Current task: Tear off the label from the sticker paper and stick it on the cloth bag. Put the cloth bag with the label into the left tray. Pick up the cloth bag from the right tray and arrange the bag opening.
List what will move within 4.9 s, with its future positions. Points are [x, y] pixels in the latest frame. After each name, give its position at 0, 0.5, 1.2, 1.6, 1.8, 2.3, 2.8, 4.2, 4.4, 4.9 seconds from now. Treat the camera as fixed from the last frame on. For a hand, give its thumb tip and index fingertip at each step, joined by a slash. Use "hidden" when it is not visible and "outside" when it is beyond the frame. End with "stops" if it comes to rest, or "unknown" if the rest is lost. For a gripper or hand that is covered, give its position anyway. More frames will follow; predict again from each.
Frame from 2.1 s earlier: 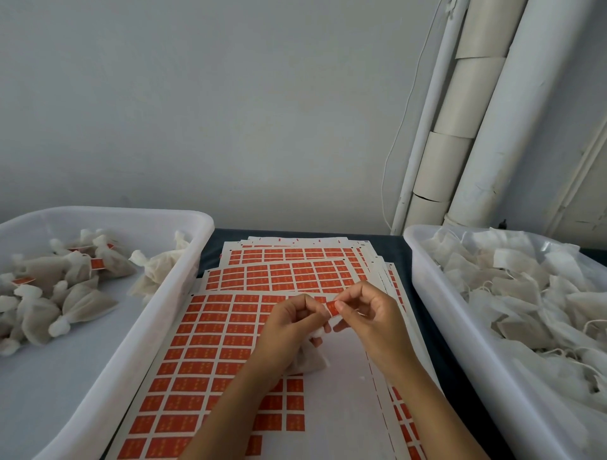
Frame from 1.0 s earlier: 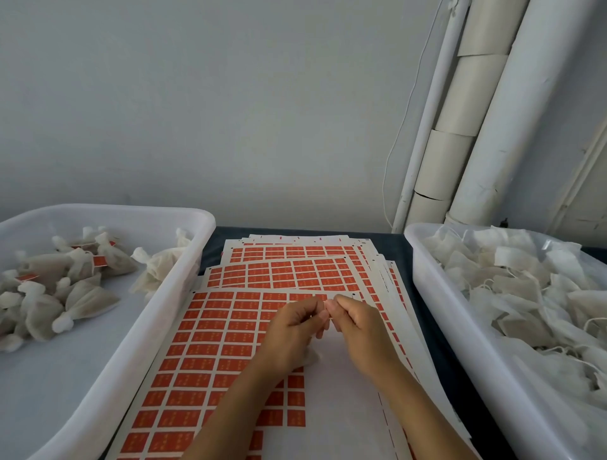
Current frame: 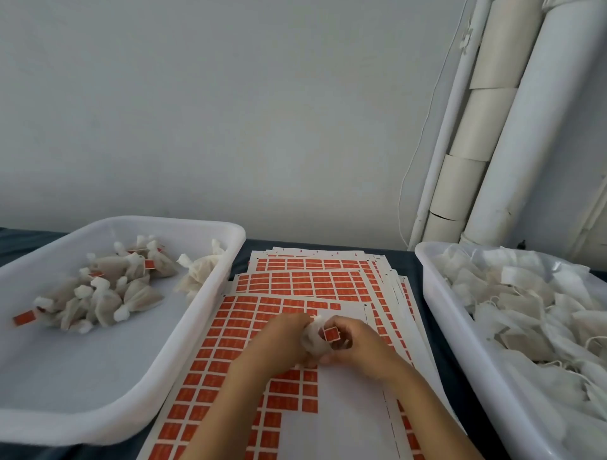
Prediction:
small white cloth bag: [316, 340] [222, 235] [159, 328] stops
red sticker label: [332, 334] [261, 332] [144, 329] stops
small white cloth bag: hidden hidden hidden hidden hidden [454, 266] [358, 287] [324, 309] [317, 313] [325, 323]
left hand: [317, 348]/[314, 330] [208, 250]/[201, 234] [244, 245]/[236, 243] [354, 258]/[348, 252] [386, 267]/[381, 257] [374, 270]/[371, 262] [376, 276]/[369, 268] [337, 299]/[339, 304] [328, 294]/[329, 303] [326, 287]/[347, 303]
right hand: [313, 349]/[314, 335] [233, 249]/[238, 242] [272, 236]/[258, 238] [408, 240]/[397, 242] [452, 257]/[444, 259] [463, 250]/[463, 259] [356, 258]/[358, 259] [342, 307]/[345, 310] [344, 306]/[351, 308] [336, 300]/[341, 305]

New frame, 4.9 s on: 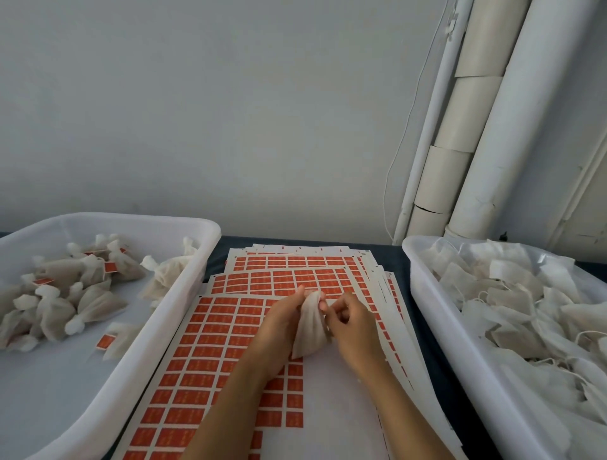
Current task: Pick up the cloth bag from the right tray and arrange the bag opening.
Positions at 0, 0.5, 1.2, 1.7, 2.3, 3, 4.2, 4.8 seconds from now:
small white cloth bag: [310, 327] [318, 334] [316, 327] [314, 321] [315, 320] [319, 325] [320, 340] [312, 336]
left hand: [311, 288]/[333, 304] [326, 310]/[335, 309] [319, 305]/[316, 304] [315, 303]/[299, 297] [316, 306]/[312, 296] [321, 310]/[316, 299] [316, 311]/[324, 314] [312, 306]/[318, 310]
right hand: [322, 302]/[327, 307] [319, 307]/[321, 296] [327, 307]/[329, 310] [318, 307]/[323, 307] [309, 314]/[315, 311] [315, 305]/[319, 302] [320, 310]/[324, 307] [320, 319]/[328, 316]

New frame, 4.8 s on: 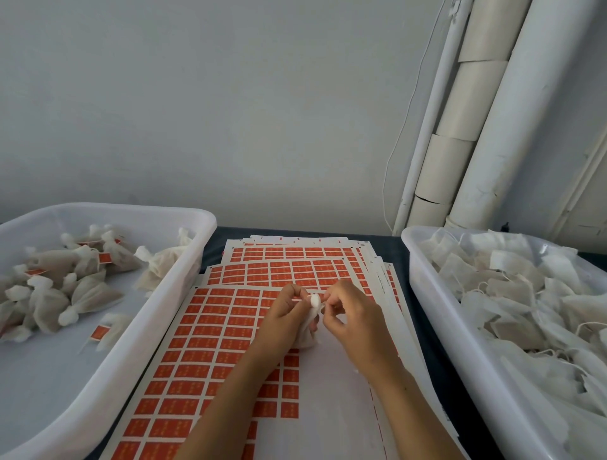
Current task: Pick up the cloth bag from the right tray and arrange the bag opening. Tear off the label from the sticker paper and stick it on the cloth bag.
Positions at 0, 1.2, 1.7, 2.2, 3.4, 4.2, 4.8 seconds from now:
small white cloth bag: [308, 327] [309, 328] [309, 328] [309, 332] [315, 339] [302, 326] [302, 327]
left hand: [308, 297]/[314, 301] [320, 299]/[318, 306] [314, 294]/[320, 311] [316, 300]/[321, 317] [320, 301]/[325, 319] [291, 288]/[298, 298] [290, 288]/[296, 300]
right hand: [317, 310]/[324, 307] [331, 304]/[338, 301] [337, 299]/[344, 296] [317, 313]/[315, 304] [318, 313]/[325, 313] [317, 301]/[319, 289] [319, 302]/[319, 289]

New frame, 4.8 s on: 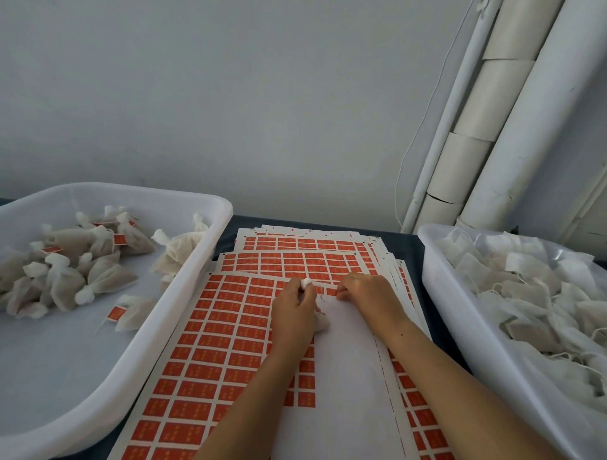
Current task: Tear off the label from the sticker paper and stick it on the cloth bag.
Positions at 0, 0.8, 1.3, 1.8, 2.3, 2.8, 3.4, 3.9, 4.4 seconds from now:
small white cloth bag: [319, 318] [321, 318] [320, 319] [318, 317] [318, 319] [321, 330] [322, 342] stops
red sticker label: [332, 292] [332, 292] [334, 289] [328, 277] [354, 259] [379, 255] [376, 263] [378, 264] [350, 281]
left hand: [307, 279]/[314, 291] [311, 280]/[318, 288] [310, 281]/[317, 289] [306, 280]/[316, 290] [318, 279]/[323, 283] [334, 286]/[337, 290] [341, 295]/[348, 294] [344, 301]/[358, 289] [340, 296]/[345, 280]
right hand: [334, 294]/[334, 282] [336, 296]/[327, 276] [331, 287]/[330, 270] [319, 273]/[325, 268] [360, 264]/[361, 259] [350, 281]/[378, 254] [352, 279]/[375, 261] [361, 277]/[381, 261] [356, 281]/[358, 280]

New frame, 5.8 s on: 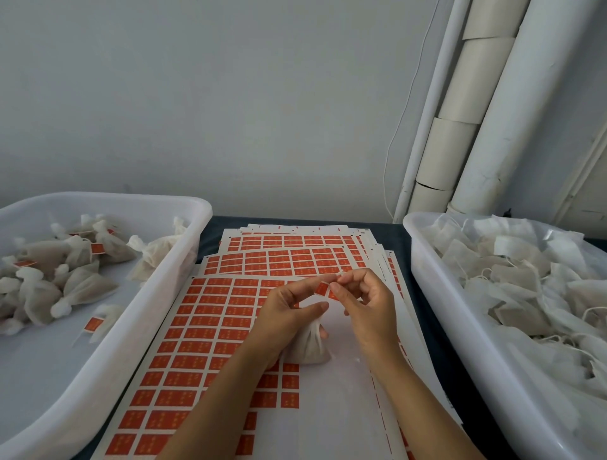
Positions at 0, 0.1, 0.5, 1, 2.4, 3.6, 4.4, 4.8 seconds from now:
left hand: [329, 299]/[335, 274] [329, 299]/[336, 274] [329, 299]/[336, 274] [328, 291]/[328, 262] [318, 293]/[320, 300] [322, 299]/[326, 306] [320, 289]/[325, 301] [322, 294]/[322, 299]
right hand: [332, 280]/[339, 278] [331, 279]/[341, 278] [331, 279]/[340, 269] [333, 279]/[334, 280] [327, 295]/[331, 288] [331, 290]/[330, 291] [324, 294]/[329, 293] [321, 297]/[333, 288]

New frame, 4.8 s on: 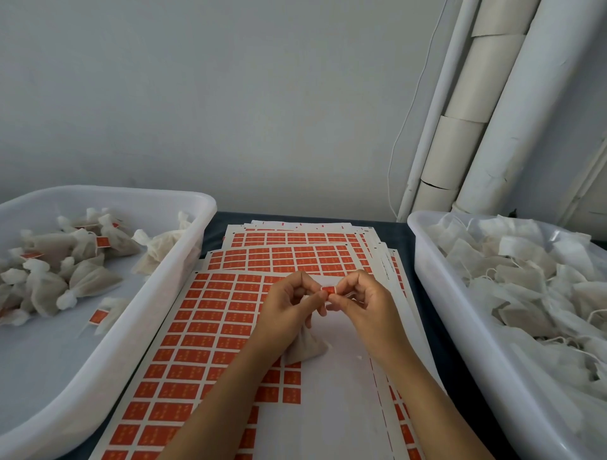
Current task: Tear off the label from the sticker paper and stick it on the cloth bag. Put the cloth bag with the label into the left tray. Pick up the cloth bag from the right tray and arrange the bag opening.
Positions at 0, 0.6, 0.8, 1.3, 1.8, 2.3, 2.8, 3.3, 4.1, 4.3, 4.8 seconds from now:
small white cloth bag: [305, 342] [303, 345] [303, 346] [305, 343] [315, 323] [310, 327] [258, 239] [173, 233] [124, 296] stops
red sticker label: [328, 292] [329, 301] [327, 294] [332, 294] [346, 290] [328, 301] [279, 229] [220, 254] [109, 303] stops
left hand: [326, 291]/[326, 295] [322, 287]/[330, 298] [319, 282]/[327, 291] [326, 295]/[330, 302] [331, 349]/[325, 296] [306, 342]/[308, 326] [251, 250]/[248, 245] [154, 236]/[108, 213] [330, 226]/[321, 211] [379, 231]/[371, 215] [408, 245]/[409, 230]
right hand: [324, 294]/[336, 285] [326, 292]/[324, 307] [318, 292]/[319, 304] [326, 296]/[326, 310] [345, 279]/[336, 289] [311, 343]/[312, 303] [261, 245]/[279, 222] [181, 233]/[184, 224] [396, 191]/[384, 182] [438, 201]/[425, 198] [451, 250]/[464, 231]

